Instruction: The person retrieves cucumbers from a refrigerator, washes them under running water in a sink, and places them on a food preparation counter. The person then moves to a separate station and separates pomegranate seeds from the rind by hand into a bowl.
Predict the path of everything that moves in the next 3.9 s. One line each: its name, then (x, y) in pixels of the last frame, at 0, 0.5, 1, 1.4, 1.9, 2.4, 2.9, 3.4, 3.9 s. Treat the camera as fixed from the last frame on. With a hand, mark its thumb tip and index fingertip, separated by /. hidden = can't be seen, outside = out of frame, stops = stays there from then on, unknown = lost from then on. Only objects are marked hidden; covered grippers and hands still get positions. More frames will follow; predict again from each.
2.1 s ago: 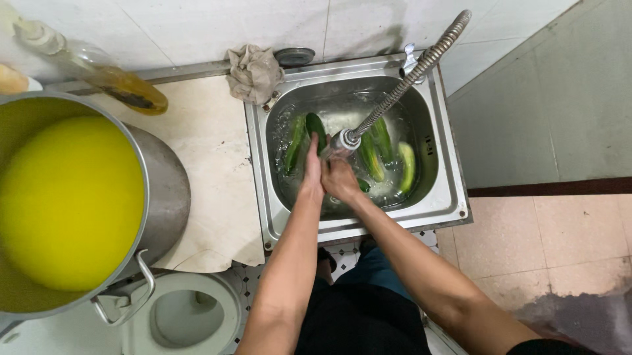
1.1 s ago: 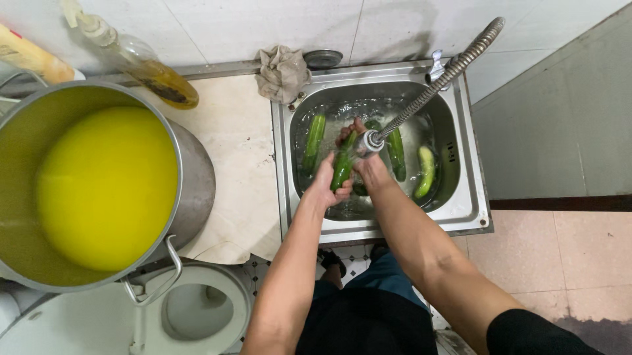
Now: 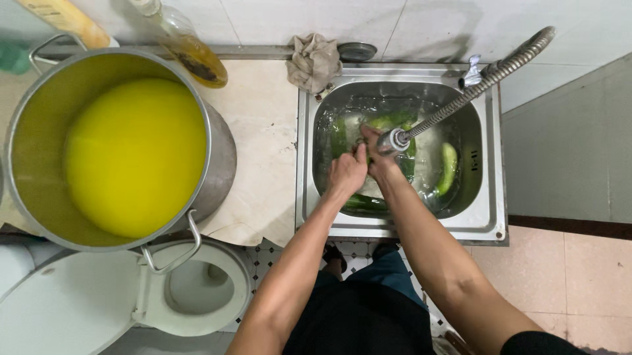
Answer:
dark green cucumber with pale tip: (363, 153) (305, 87) (272, 83) (288, 82) (277, 129) stops
striped green cucumber: (339, 138) (339, 138) (339, 138) (339, 138) (341, 164) (364, 143) (367, 163) (365, 134) (379, 162)
left hand: (363, 146)/(360, 173) (310, 85)/(300, 112) (269, 77)/(271, 107) (279, 83)/(279, 110) (285, 138)/(265, 128) (346, 147)/(346, 152) (354, 153)/(367, 177) (355, 133)/(365, 139) (362, 145)/(370, 158)
right hand: (364, 130)/(364, 127) (311, 171)/(306, 147) (316, 132)/(336, 111) (275, 161)/(273, 130) (347, 159)/(364, 134) (356, 144)/(369, 124) (378, 115)/(373, 128) (361, 159)/(361, 159) (380, 132)/(398, 120)

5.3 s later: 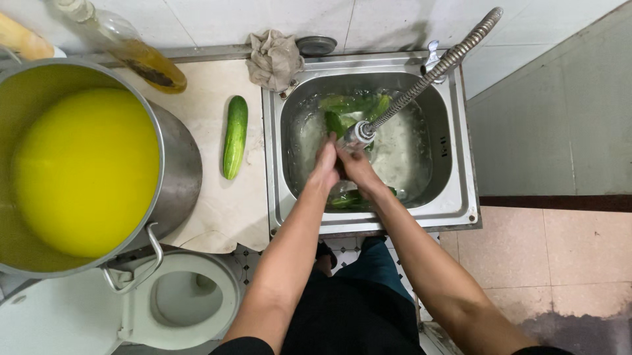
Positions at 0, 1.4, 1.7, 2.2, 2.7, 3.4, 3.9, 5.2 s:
striped green cucumber: (336, 128) (252, 122) (234, 117) (237, 128) stops
curved pale green cucumber: hidden (306, 135) (307, 131) (320, 131) (352, 153) (346, 164) (332, 159) (324, 168)
left hand: (330, 133)/(340, 136) (258, 136)/(238, 129) (262, 134)/(250, 122) (328, 128)/(316, 131) (333, 130)/(336, 136) (334, 150)/(341, 162) (324, 130)/(330, 133) (318, 140)/(330, 156)
right hand: (343, 147)/(337, 151) (332, 143)/(331, 128) (332, 148)/(327, 122) (335, 136)/(334, 133) (363, 140)/(352, 145) (345, 118)/(338, 131) (336, 155)/(334, 164) (324, 128)/(330, 122)

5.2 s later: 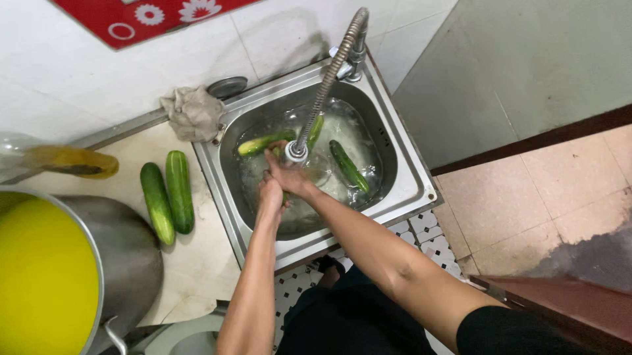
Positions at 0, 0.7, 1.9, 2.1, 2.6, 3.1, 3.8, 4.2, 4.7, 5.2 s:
curved pale green cucumber: (283, 192) (198, 176) (188, 188) stops
thick yellow-streaked cucumber: (265, 143) (266, 140) (286, 170) (298, 176) (294, 176) (283, 151) (288, 182) (282, 175) (285, 172) (162, 179)
slender green cucumber: (314, 131) (314, 131) (314, 131) (314, 131) (314, 131) (314, 131) (314, 131) (300, 140) (286, 149) (275, 156)
left hand: (267, 169)/(285, 179) (213, 182)/(186, 177) (272, 142)/(281, 151) (272, 146)/(284, 157) (283, 174)/(289, 186) (273, 158)/(284, 150) (278, 162)/(293, 180) (260, 173)/(276, 192) (273, 173)/(273, 185) (174, 194)/(141, 195)
right hand: (269, 155)/(274, 148) (281, 153)/(277, 129) (290, 184)/(294, 179) (302, 181)/(300, 164) (287, 151)/(294, 145) (282, 173)/(284, 175) (283, 163)/(297, 135) (282, 136)/(276, 147) (275, 148)/(276, 150) (299, 168)/(303, 150)

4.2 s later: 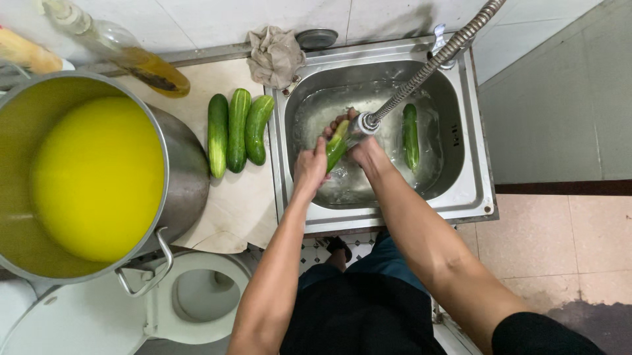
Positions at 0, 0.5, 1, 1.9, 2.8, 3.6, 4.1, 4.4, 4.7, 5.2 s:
thick yellow-streaked cucumber: (337, 146) (339, 143) (230, 114) (221, 124) stops
slender green cucumber: (376, 118) (358, 121) (345, 124) (327, 121) (344, 132) (341, 144) (342, 119) (349, 155) (348, 126) (326, 144)
left hand: (319, 137)/(327, 160) (335, 140)/(328, 152) (243, 131)/(215, 122) (330, 108)/(334, 112) (324, 124)/(335, 128) (331, 143)/(344, 154) (335, 123)/(350, 122) (332, 114)/(345, 122) (340, 130)/(347, 150) (330, 158)/(312, 144)
right hand: (350, 107)/(339, 116) (338, 117)/(337, 119) (353, 144)/(362, 127) (347, 141)/(344, 144) (368, 132)/(370, 126) (358, 100)/(350, 112) (336, 143)/(345, 136) (358, 151)/(356, 145) (343, 130)/(367, 110) (349, 109)/(346, 122)

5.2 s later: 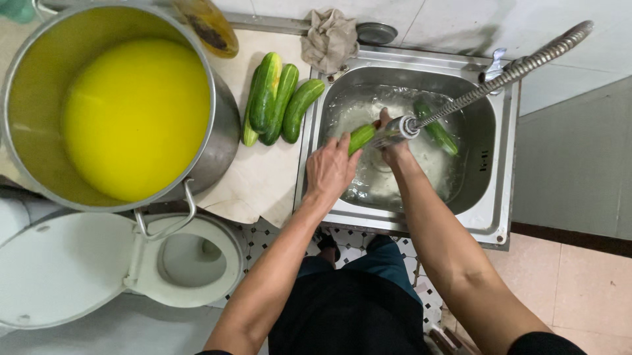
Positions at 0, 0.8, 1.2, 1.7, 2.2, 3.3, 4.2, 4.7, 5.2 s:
slender green cucumber: (359, 138) (263, 163) stops
dark green cucumber: (436, 127) (406, 126) (372, 133) (415, 138) (382, 154) (391, 150) (413, 111) (390, 136) (365, 147)
chrome faucet handle: (496, 62) (496, 62) (496, 62) (496, 62) (496, 62) (496, 62) (496, 62) (496, 69) (502, 79)
left hand: (358, 153)/(343, 136) (342, 160)/(337, 145) (372, 118)/(377, 127) (381, 137)/(368, 146) (363, 143)/(371, 164) (372, 130)/(377, 138) (389, 116)/(395, 125) (373, 139)/(368, 145) (356, 152)/(344, 136)
right hand: (384, 111)/(376, 123) (399, 141)/(406, 127) (373, 146)/(372, 148) (405, 132)/(413, 123) (378, 108)/(374, 116) (397, 119)/(407, 122) (442, 91)/(446, 82) (485, 85)/(489, 63) (379, 172)/(377, 160)

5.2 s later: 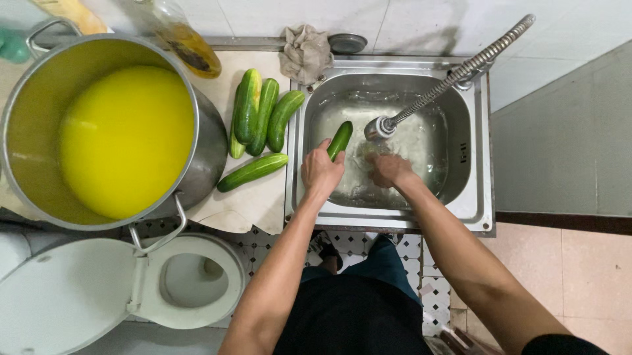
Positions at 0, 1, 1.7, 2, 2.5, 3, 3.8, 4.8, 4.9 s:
dark green cucumber with pale tip: (236, 141) hidden (261, 150) (256, 151) hidden hidden hidden hidden hidden
striped green cucumber: (264, 116) (264, 116) (277, 92) (270, 93) (295, 65) (464, 75) (622, 223) outside outside
curved pale green cucumber: (281, 119) (281, 119) (292, 116) (287, 114) (336, 77) (500, 84) (595, 204) outside outside
thick yellow-streaked cucumber: (247, 106) (254, 99) (264, 107) (258, 107) (282, 85) (399, 72) (466, 181) outside outside
dark green cucumber: (339, 141) (314, 126) (310, 109) (303, 111) (364, 91) (518, 112) (589, 222) outside outside
left hand: (341, 153)/(329, 139) (267, 126)/(238, 100) (280, 86)/(256, 85) (272, 89)/(250, 81) (311, 108)/(261, 37) (446, 121)/(420, 19) (574, 238)/(548, 158) outside outside
right hand: (368, 172)/(365, 160) (320, 113)/(301, 126) (288, 109)/(292, 101) (280, 112)/(282, 101) (325, 123)/(327, 89) (446, 134)/(445, 92) (546, 247)/(543, 194) outside outside

